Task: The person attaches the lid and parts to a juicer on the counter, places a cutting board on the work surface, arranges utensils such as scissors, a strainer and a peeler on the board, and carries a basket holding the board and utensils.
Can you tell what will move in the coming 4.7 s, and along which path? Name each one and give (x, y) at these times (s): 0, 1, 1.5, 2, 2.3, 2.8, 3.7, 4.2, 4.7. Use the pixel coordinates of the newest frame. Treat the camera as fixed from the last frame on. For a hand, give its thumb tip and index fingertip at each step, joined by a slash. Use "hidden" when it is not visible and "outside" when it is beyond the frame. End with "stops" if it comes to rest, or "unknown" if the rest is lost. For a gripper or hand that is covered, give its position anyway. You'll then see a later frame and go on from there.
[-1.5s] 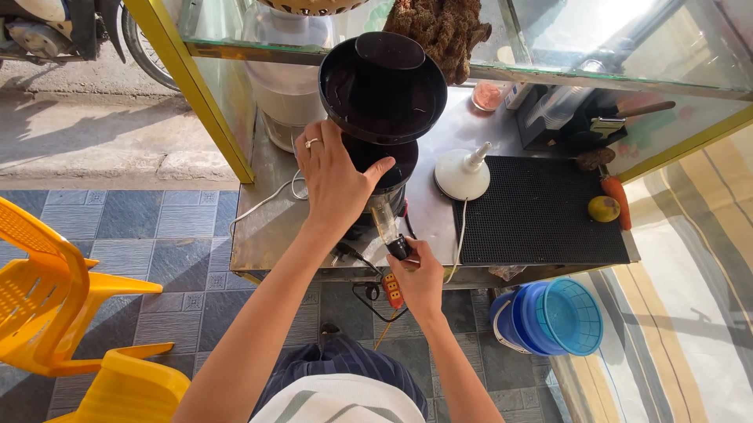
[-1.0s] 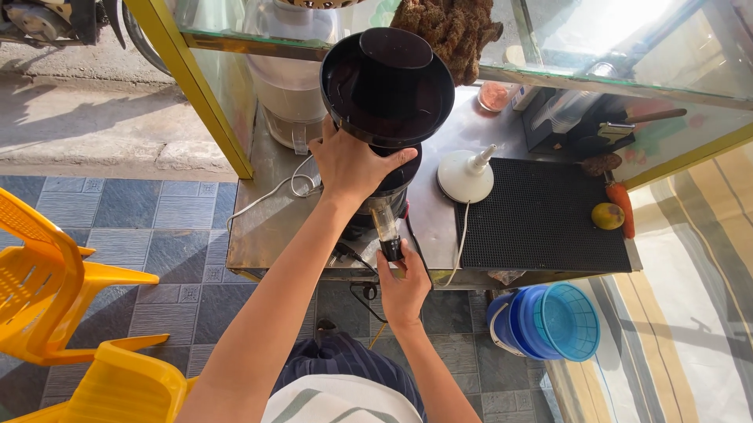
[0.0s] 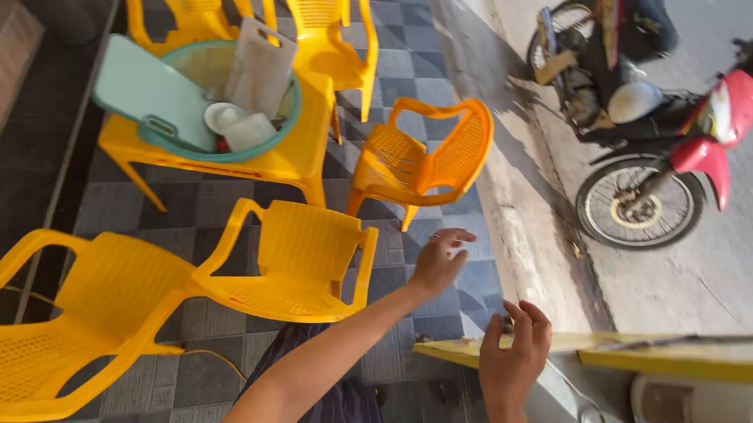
white cutting board: (260, 68) (260, 68) (262, 69) (241, 19) (274, 38) (332, 100) outside outside outside
clear plastic pulp cup: hidden (205, 44) (205, 44) (205, 44) (209, 79) (275, 39) (560, 409) outside outside
left hand: (466, 252)/(473, 239) (252, 162)/(240, 161) (253, 170)/(246, 176) (235, 121)/(218, 91) (222, 126)/(225, 124) (289, 104)/(292, 100) (551, 415)/(555, 394) (531, 422)/outside outside
right hand: (501, 315)/(513, 302) (319, 92)/(334, 60) (295, 83)/(304, 86) (288, 75)/(294, 78) (313, 102)/(319, 99) (356, 168)/(361, 175) outside outside outside

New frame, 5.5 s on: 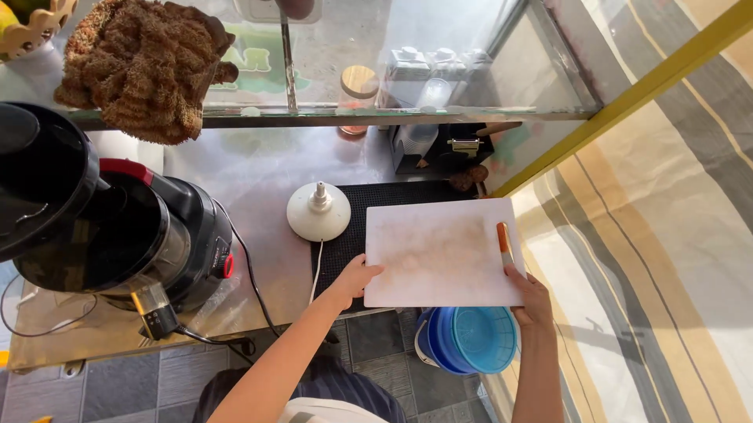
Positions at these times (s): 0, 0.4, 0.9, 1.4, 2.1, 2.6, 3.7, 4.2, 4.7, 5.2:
white cutting board: (440, 253) (420, 244) (410, 241) hidden hidden hidden hidden hidden hidden (418, 231)
left hand: (382, 267)/(374, 260) (382, 261)/(357, 245) (381, 268)/(353, 250) (191, 329)/(190, 301) outside outside outside outside outside outside
right hand: (512, 268)/(507, 267) (477, 252)/(474, 260) (433, 214)/(442, 224) (221, 288)/(233, 285) outside outside outside outside outside outside

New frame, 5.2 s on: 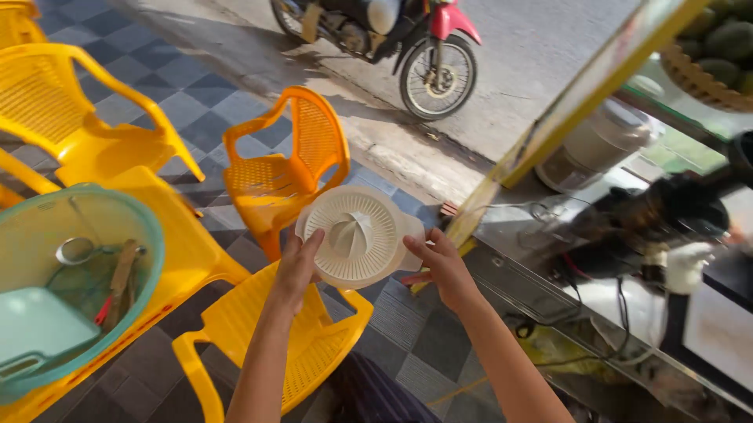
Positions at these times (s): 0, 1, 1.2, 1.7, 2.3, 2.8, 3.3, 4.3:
white citrus reamer strainer: (351, 235) (739, 228) (699, 225) (723, 220) (727, 211) (736, 212) (722, 216) (688, 229)
translucent white juicer jug: (382, 239) outside (719, 235) (708, 213) (694, 233) (707, 233) (704, 234) (712, 233)
white citrus juicer motor base: (686, 268) (686, 268) hidden hidden hidden hidden hidden (654, 261)
left hand: (320, 230)/(313, 213) (677, 236)/(650, 216) (642, 240)/(625, 213) (652, 230)/(641, 229) (635, 239)/(610, 229) (641, 231)/(612, 234) (638, 236)/(607, 237) (652, 255)/(606, 234)
right hand: (412, 236)/(405, 241) (741, 257)/(743, 256) (696, 253)/(692, 257) (681, 241)/(732, 203) (681, 219)/(690, 217) (696, 215)/(701, 213) (670, 222)/(683, 216) (712, 265)/(692, 282)

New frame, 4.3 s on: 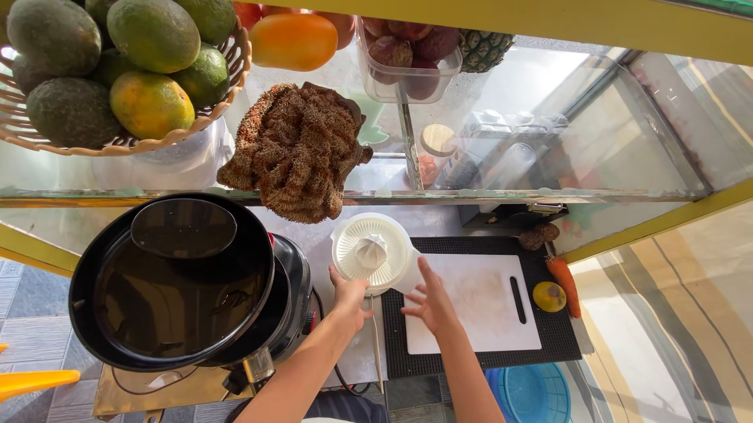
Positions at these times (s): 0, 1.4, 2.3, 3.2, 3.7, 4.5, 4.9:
left hand: (369, 280)/(329, 269) outside/(170, 394) outside outside outside outside outside
right hand: (420, 264)/(430, 267) (230, 361)/(239, 346) outside outside outside outside outside

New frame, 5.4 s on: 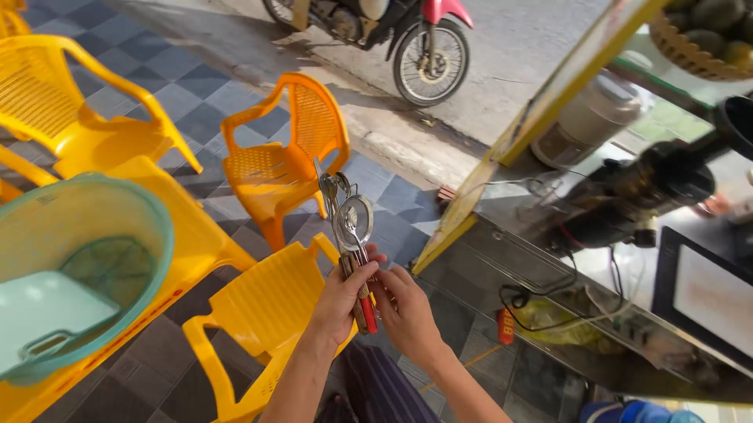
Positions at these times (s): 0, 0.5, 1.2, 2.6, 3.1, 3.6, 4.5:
wooden-handled knife: (345, 264) (672, 298) outside outside outside outside outside
red-handled knife and spoons bunch: (358, 282) (667, 335) outside outside outside outside (723, 303)
small metal mesh strainer: (354, 220) (645, 288) outside (736, 292) outside stops
long metal spoon: (401, 286) (622, 349) outside outside stops
left hand: (371, 264)/(374, 247) (647, 330)/(647, 322) outside (732, 314)/(722, 298) (743, 288)/outside (743, 322)/(733, 311) (700, 314)/(695, 313)
right hand: (378, 285)/(374, 277) (627, 356)/(623, 345) outside outside outside outside (745, 307)/(734, 305)

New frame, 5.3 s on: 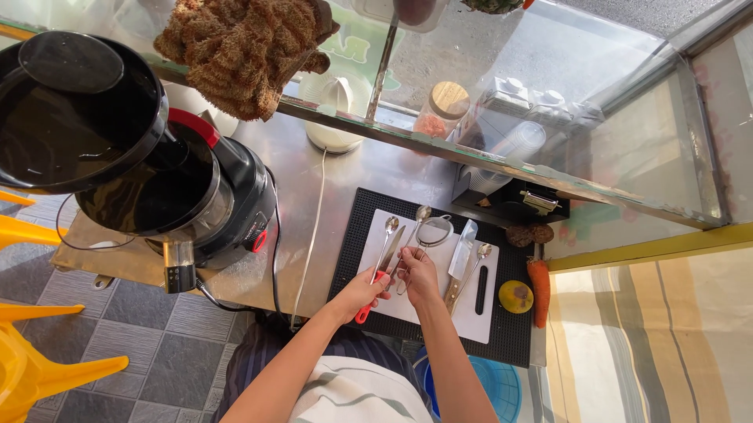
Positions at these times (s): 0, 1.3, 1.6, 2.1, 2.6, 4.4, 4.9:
red-handled knife and spoons bunch: (379, 274) (372, 229) (310, 292) outside outside outside outside
small metal mesh strainer: (434, 231) (385, 228) (329, 267) outside outside outside outside
left hand: (389, 278)/(393, 280) (376, 272)/(361, 247) (314, 327)/(275, 292) outside outside outside outside
right hand: (405, 249)/(403, 250) (373, 250)/(369, 256) (317, 293)/(314, 299) outside outside unknown

